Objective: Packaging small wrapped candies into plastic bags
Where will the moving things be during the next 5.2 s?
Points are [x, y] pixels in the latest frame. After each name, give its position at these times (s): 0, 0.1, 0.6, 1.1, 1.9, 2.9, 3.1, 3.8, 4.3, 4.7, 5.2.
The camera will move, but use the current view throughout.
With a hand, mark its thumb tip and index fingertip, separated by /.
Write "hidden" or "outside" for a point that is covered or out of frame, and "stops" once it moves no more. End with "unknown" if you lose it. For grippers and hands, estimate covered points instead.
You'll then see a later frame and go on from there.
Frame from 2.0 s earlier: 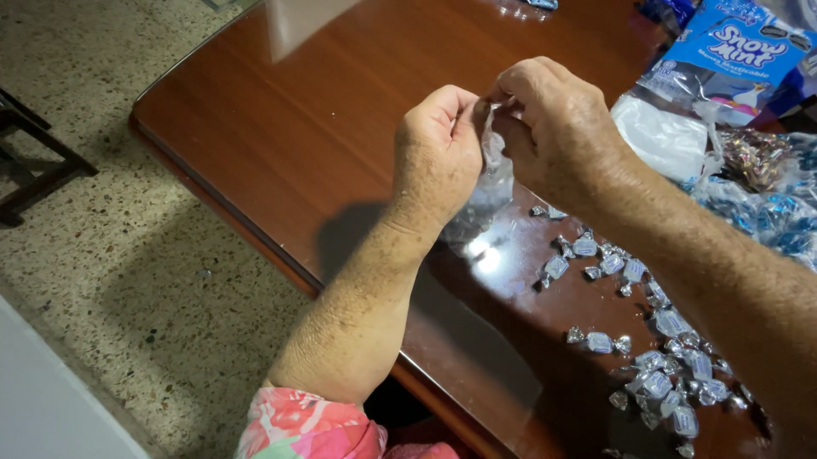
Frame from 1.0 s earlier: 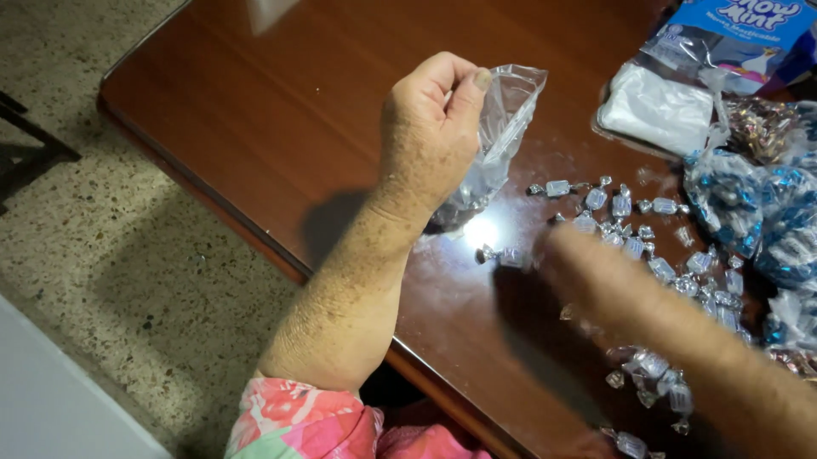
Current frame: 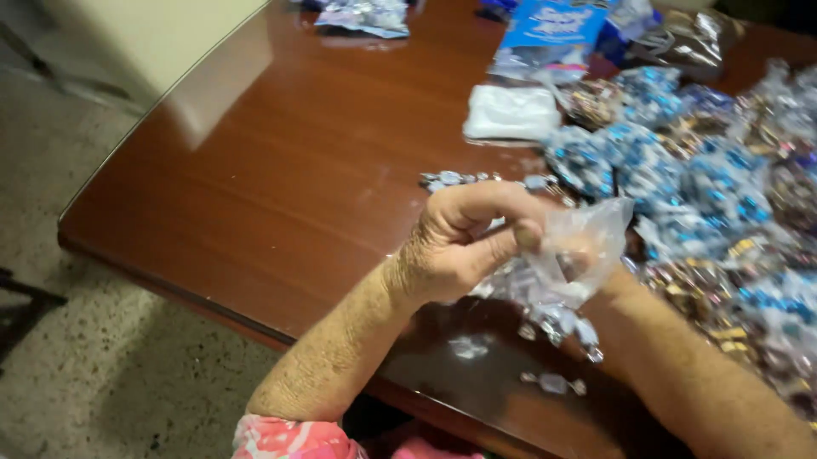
small clear plastic bag: [562, 255] [580, 257] [584, 266] [559, 272] [605, 260] [399, 121] [397, 168] [435, 199] [424, 198] [412, 208] [412, 203]
left hand: [534, 233]/[543, 228] [576, 266]/[568, 270] [555, 200]/[560, 196] [534, 214]/[530, 216] [588, 235]/[602, 204] [379, 136]/[381, 113] [401, 187]/[402, 181] [437, 178]/[437, 176] [419, 177]/[430, 173] [426, 200]/[425, 201] [442, 187]/[422, 195]
right hand: [525, 233]/[523, 218] [572, 259]/[571, 242] [592, 218]/[595, 207] [557, 231]/[547, 215] [597, 232]/[612, 217] [578, 278]/[566, 251] [581, 243]/[573, 229] [590, 222]/[573, 200] [601, 226]/[578, 207] [588, 252]/[582, 249] [613, 192]/[617, 206]

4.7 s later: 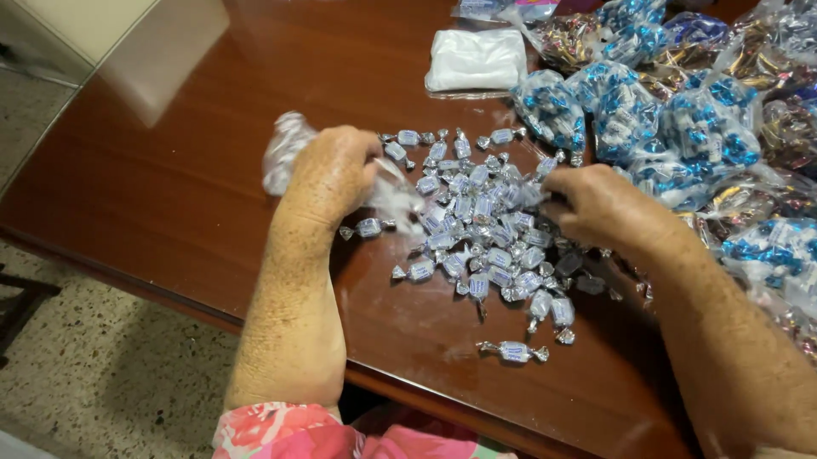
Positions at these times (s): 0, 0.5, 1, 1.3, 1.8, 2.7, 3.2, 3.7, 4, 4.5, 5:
small clear plastic bag: [357, 176] [356, 171] [361, 161] [364, 162] [380, 169] [400, 159] [294, 164] [307, 162] [314, 127] [339, 166] [266, 124]
handful of silver wrapped candies: hidden [586, 175] [587, 174] [588, 174] [589, 174] [541, 132] [401, 118] [384, 113] [368, 106] [354, 130] hidden
left hand: [372, 166]/[372, 168] [387, 151]/[367, 162] [369, 130]/[356, 141] [368, 133]/[359, 146] [383, 145]/[380, 147] [392, 126]/[390, 138] [308, 95]/[319, 108] [323, 89]/[336, 93] [299, 85]/[318, 85] [296, 95]/[311, 93] [199, 83]/[221, 84]
right hand: [551, 214]/[546, 210] [572, 143]/[577, 160] [586, 199]/[596, 206] [552, 214]/[569, 206] [568, 164]/[576, 168] [520, 127]/[504, 127] [395, 130]/[390, 140] [351, 125]/[348, 132] [330, 69]/[333, 86] [369, 156]/[375, 150] [406, 129]/[395, 122]

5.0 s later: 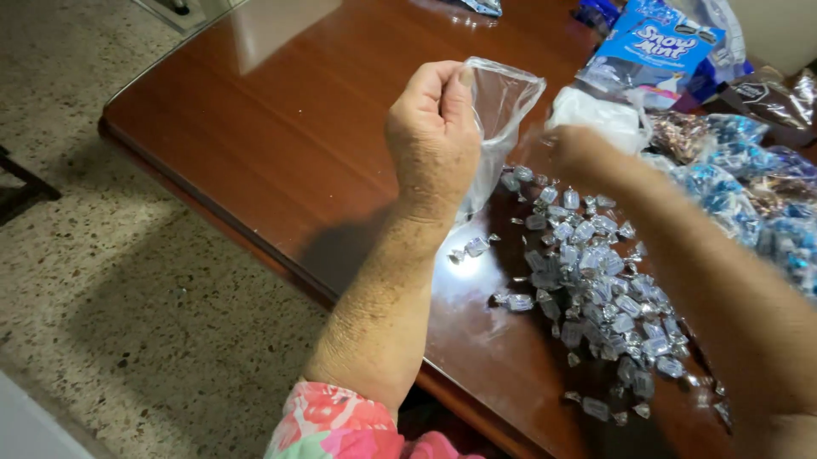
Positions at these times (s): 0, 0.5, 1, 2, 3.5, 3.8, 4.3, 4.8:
small clear plastic bag: [495, 128] [490, 125] [474, 109] [448, 173] [508, 143] stops
silver wrapped candy: [476, 246] [476, 246] [491, 185] hidden hidden hidden hidden hidden
silver wrapped candy: hidden hidden hidden hidden hidden [585, 177] [546, 164] [546, 164]
handful of silver wrapped candies: hidden hidden hidden hidden [621, 217] [641, 212] [627, 228] hidden
left hand: [461, 72]/[469, 79] [464, 72]/[471, 79] [448, 64]/[451, 60] [503, 97]/[517, 104] [501, 89]/[502, 96] [504, 85]/[505, 102] [505, 89]/[507, 104] [508, 97]/[508, 107]
right hand: [540, 166]/[527, 155] [548, 187]/[535, 188] [522, 190]/[526, 191] [502, 140]/[499, 141] [626, 223]/[622, 222] [673, 192]/[637, 197] [637, 220]/[633, 213] [575, 223]/[570, 229]

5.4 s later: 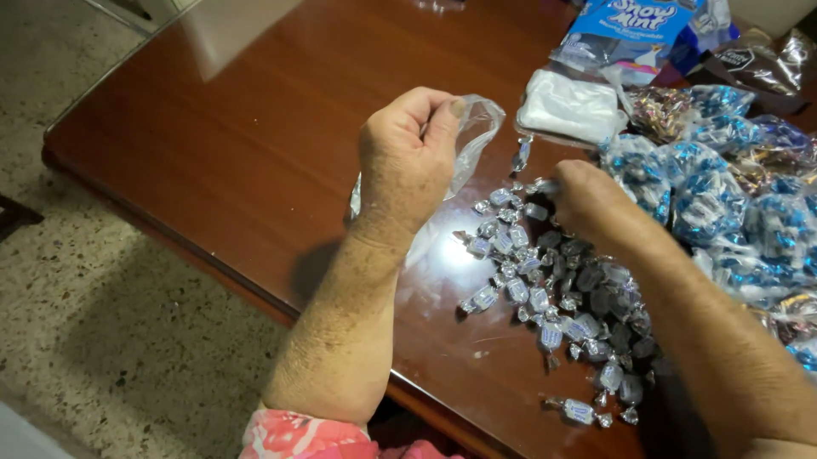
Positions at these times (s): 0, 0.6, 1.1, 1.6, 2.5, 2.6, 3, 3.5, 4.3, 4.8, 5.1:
small clear plastic bag: [460, 150] [437, 156] [434, 152] [436, 135] [454, 132] [455, 131] [460, 134] [460, 139] [436, 142] [451, 142] [459, 141]
handful of silver wrapped candies: hidden hidden hidden hidden hidden hidden hidden hidden hidden [519, 219] [574, 195]
left hand: [460, 102]/[465, 116] [438, 95]/[449, 110] [414, 90]/[426, 103] [398, 89]/[411, 99] [416, 81]/[422, 102] [417, 81]/[424, 101] [427, 88]/[436, 106] [433, 94]/[441, 112] [402, 87]/[414, 107] [418, 89]/[427, 105] [428, 90]/[436, 110]
right hand: [563, 201]/[552, 195] [482, 130]/[478, 103] [455, 159]/[459, 146] [542, 211]/[523, 193] [514, 145]/[538, 163] [518, 152]/[533, 158] [552, 186]/[539, 177] [528, 102]/[532, 85] [505, 148]/[491, 135] [531, 229]/[537, 224] [577, 206]/[580, 197]

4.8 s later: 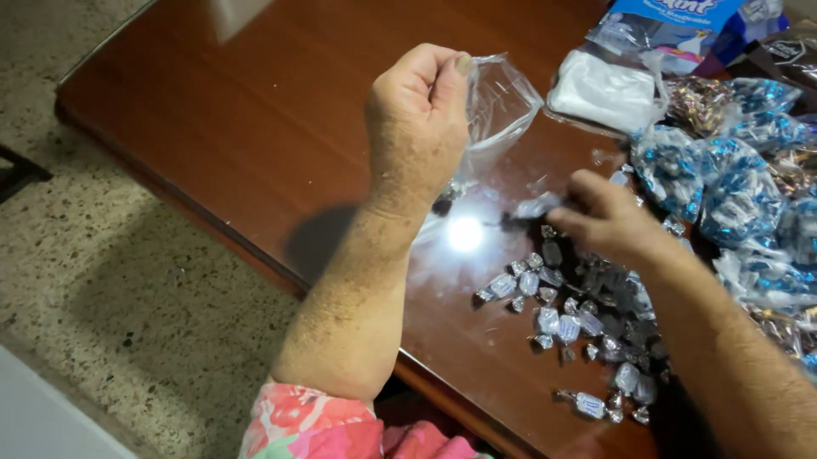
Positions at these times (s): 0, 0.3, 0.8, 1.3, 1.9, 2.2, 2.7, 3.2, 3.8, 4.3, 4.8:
small clear plastic bag: [492, 117] [501, 117] [493, 128] [491, 124] [500, 126] [504, 125] [495, 128] [492, 133] [466, 149] [482, 143] [506, 134]
handful of silver wrapped candies: [543, 207] [607, 185] [505, 101] hidden hidden hidden hidden hidden hidden hidden hidden
handful of silver wrapped candies: hidden hidden hidden hidden [618, 229] [627, 200] [569, 226] [523, 246] [506, 114] [501, 128] hidden
left hand: [463, 57]/[469, 76] [474, 59]/[478, 82] [480, 66]/[485, 88] [472, 65]/[476, 89] [482, 68]/[485, 93] [484, 69]/[486, 94] [481, 71]/[482, 94] [482, 74]/[481, 95] [464, 75]/[473, 99] [474, 71]/[482, 91] [470, 61]/[479, 76]
right hand: [555, 217]/[562, 212] [610, 197]/[614, 188] [530, 87]/[524, 84] [524, 290]/[491, 250] [621, 233]/[616, 220] [646, 201]/[632, 194] [534, 212]/[533, 202] [539, 254]/[530, 243] [488, 139]/[494, 64] [504, 138]/[502, 64] [565, 282]/[563, 210]

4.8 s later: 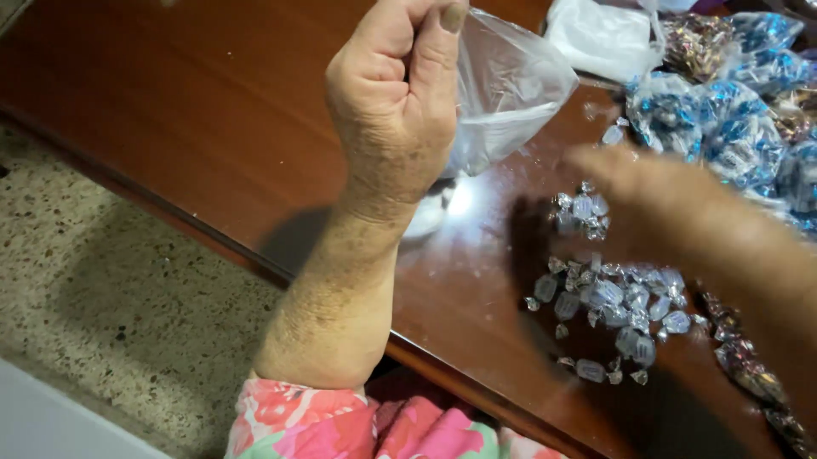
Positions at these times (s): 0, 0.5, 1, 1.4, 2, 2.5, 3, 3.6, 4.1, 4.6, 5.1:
small clear plastic bag: [498, 96] [521, 105] [526, 111] [529, 110] [525, 117] [498, 129] [473, 133] [498, 129] [508, 108] [519, 111] [521, 110]
handful of silver wrapped candies: hidden [597, 220] [575, 209] [712, 196] [525, 196] hidden hidden hidden hidden hidden hidden
handful of silver wrapped candies: hidden hidden hidden hidden hidden hidden hidden hidden [665, 203] [684, 206] [690, 211]
left hand: [450, 6]/[462, 26] [478, 3]/[487, 11] [495, 7]/[495, 18] [498, 9]/[498, 22] [509, 24]/[509, 30] [485, 29]/[485, 64] [458, 21]/[473, 26] [478, 32]/[458, 89] [485, 19]/[489, 26] [491, 20]/[489, 27] [497, 21]/[493, 34]
right hand: [563, 250]/[558, 174] [608, 213]/[612, 205] [589, 212]/[582, 199] [752, 182]/[694, 151] [523, 201]/[543, 196] [537, 97]/[534, 95] [503, 136]/[486, 36] [569, 343]/[587, 241] [674, 182]/[666, 181] [747, 155]/[665, 163] [678, 198]/[686, 192]

